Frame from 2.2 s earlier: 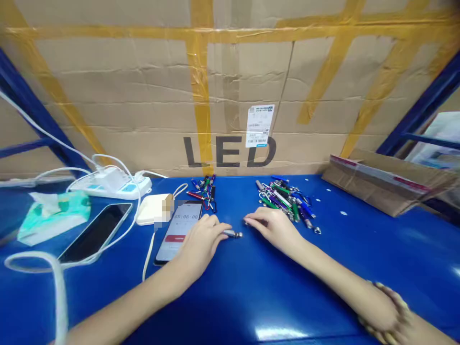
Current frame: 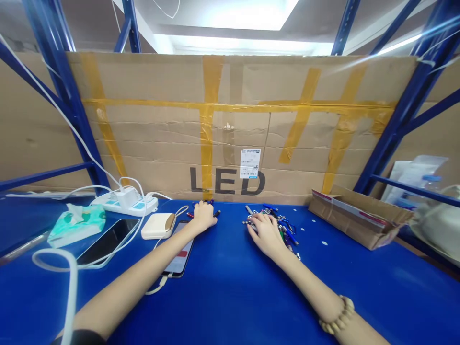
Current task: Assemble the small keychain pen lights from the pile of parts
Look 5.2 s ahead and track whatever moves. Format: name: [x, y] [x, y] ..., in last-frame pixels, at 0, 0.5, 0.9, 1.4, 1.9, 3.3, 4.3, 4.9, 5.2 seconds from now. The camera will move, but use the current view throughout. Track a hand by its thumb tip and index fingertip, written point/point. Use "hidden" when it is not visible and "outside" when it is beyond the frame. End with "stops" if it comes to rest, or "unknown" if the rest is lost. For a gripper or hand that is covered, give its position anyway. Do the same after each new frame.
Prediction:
black pen light barrel: hidden [226, 210] [217, 226] hidden hidden hidden [220, 247] [227, 247] [225, 253]
black carabiner clip: hidden [228, 229] [229, 226] [225, 237] [229, 243] [226, 242] hidden hidden hidden
right hand: [250, 223]/[247, 221] [245, 221]/[243, 223] [227, 233]/[222, 231] [228, 240]/[219, 235] [229, 249]/[221, 239] [230, 244]/[224, 240] [227, 237]/[221, 241] [229, 237]/[225, 241] [237, 231]/[233, 237]

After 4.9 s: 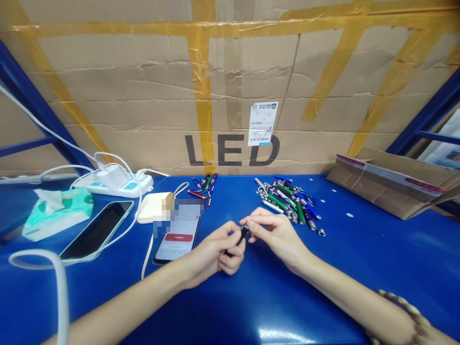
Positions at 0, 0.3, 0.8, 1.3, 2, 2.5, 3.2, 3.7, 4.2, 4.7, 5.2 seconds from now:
black pen light barrel: [242, 236] [243, 247] [233, 242] [230, 239] [271, 213] [276, 215] stops
silver end cap with ring: [246, 227] [255, 226] [251, 213] hidden hidden hidden hidden hidden hidden hidden hidden
left hand: [249, 229]/[243, 240] [248, 246]/[254, 254] [237, 243]/[239, 241] [228, 243]/[238, 233] [263, 220]/[263, 209] [270, 236]/[269, 234] [266, 213]/[262, 206] [223, 184]/[221, 178] [228, 182]/[224, 175] [232, 178]/[228, 174] [242, 212]/[236, 207]
right hand: [245, 223]/[238, 226] [257, 216]/[251, 224] [252, 211]/[247, 212] [259, 216]/[253, 216] [279, 192]/[275, 195] [277, 192]/[273, 194] [278, 193]/[273, 195] [275, 195]/[269, 198] [270, 197]/[267, 201] [269, 200]/[265, 204] [238, 233]/[234, 202]

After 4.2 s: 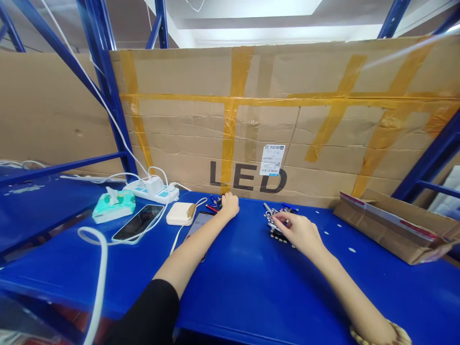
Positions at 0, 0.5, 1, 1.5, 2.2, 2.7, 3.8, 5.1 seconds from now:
purple pen light barrel: hidden hidden [243, 218] [233, 223] [237, 225] hidden hidden hidden
purple carabiner clip: hidden hidden [259, 236] [252, 234] [248, 233] [252, 242] [250, 241] [247, 243]
left hand: [241, 202]/[238, 196] [244, 199]/[241, 195] [251, 224]/[246, 219] [242, 225]/[232, 221] [244, 225]/[245, 230] [247, 232]/[247, 243] [243, 236]/[248, 242] [241, 236]/[236, 250]
right hand: [274, 217]/[272, 220] [273, 220]/[270, 223] [246, 239]/[245, 216] [250, 231]/[240, 227] [253, 235]/[250, 235] [245, 244]/[238, 232] [248, 240]/[240, 242] [244, 247]/[240, 252]

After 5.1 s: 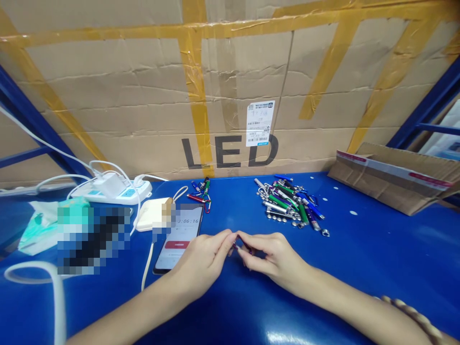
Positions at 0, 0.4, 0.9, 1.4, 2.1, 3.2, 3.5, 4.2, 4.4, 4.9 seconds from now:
purple carabiner clip: [241, 244] [240, 242] [239, 234] [243, 233] hidden hidden hidden hidden hidden hidden
silver end cap with ring: hidden hidden hidden [247, 247] [241, 232] [241, 240] [242, 239] [247, 226] [247, 224] [247, 235]
left hand: [232, 236]/[228, 255] [233, 234]/[230, 255] [233, 234]/[228, 253] [245, 247]/[247, 264] [240, 240]/[243, 239] [239, 244]/[240, 250] [241, 245]/[240, 250] [234, 241]/[238, 240] [229, 239]/[240, 241] [228, 236]/[238, 237]
right hand: [238, 252]/[234, 256] [241, 248]/[233, 253] [244, 239]/[234, 244] [249, 241]/[234, 228] [286, 194]/[278, 184] [240, 234]/[236, 240] [243, 234]/[237, 241] [247, 221]/[242, 224] [250, 220]/[244, 222] [249, 230]/[245, 234]

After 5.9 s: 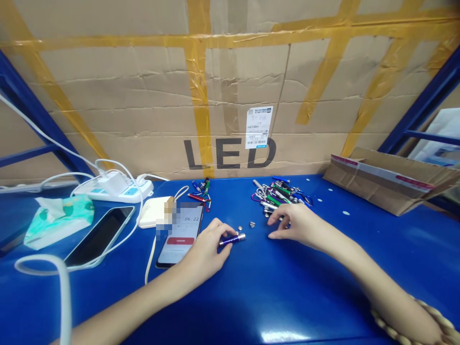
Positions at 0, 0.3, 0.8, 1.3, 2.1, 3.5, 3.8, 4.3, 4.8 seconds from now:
purple pen light barrel: [232, 240] [244, 237] [244, 245] [250, 229] hidden hidden hidden hidden hidden
red pen light barrel: [196, 198] [196, 198] [196, 198] [196, 198] [196, 198] [225, 233] [227, 234] [229, 228] [227, 226]
left hand: [229, 242]/[237, 238] [228, 239]/[242, 232] [232, 239]/[242, 226] [226, 229]/[231, 217] [215, 219]/[218, 215] [228, 233]/[236, 229] [228, 234]/[235, 235] [230, 228]/[239, 229] [229, 225]/[238, 225]
right hand: [269, 233]/[269, 225] [282, 229]/[277, 224] [285, 218]/[279, 218] [245, 232]/[241, 227] [253, 218]/[246, 217] [245, 237]/[244, 235] [244, 238]/[239, 227] [242, 235]/[239, 232] [242, 232]/[238, 233]

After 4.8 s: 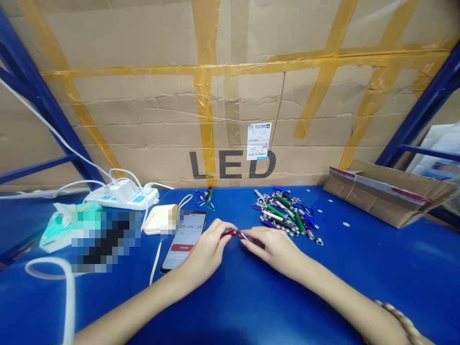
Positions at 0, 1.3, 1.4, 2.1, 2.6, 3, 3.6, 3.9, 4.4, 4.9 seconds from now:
red pen light barrel: [229, 233] [227, 230] [227, 230] [224, 231] hidden hidden hidden [243, 255] [227, 240] [232, 244]
red carabiner clip: [248, 238] [240, 230] [239, 229] [238, 236] [236, 243] [238, 248] [240, 235] [253, 212] hidden hidden
left hand: [230, 233]/[239, 232] [234, 233]/[238, 233] [235, 233]/[240, 235] [233, 229]/[231, 239] [235, 235]/[230, 254] [238, 240]/[227, 257] [240, 238]/[234, 255] [254, 255]/[252, 266] [238, 237]/[241, 242] [235, 244]/[239, 245]
right hand: [243, 240]/[239, 241] [244, 231]/[234, 224] [244, 231]/[233, 222] [241, 236]/[228, 229] [241, 251]/[227, 248] [238, 255]/[239, 262] [244, 243]/[236, 239] [256, 217]/[250, 214] [249, 222]/[243, 222] [238, 238]/[235, 242]

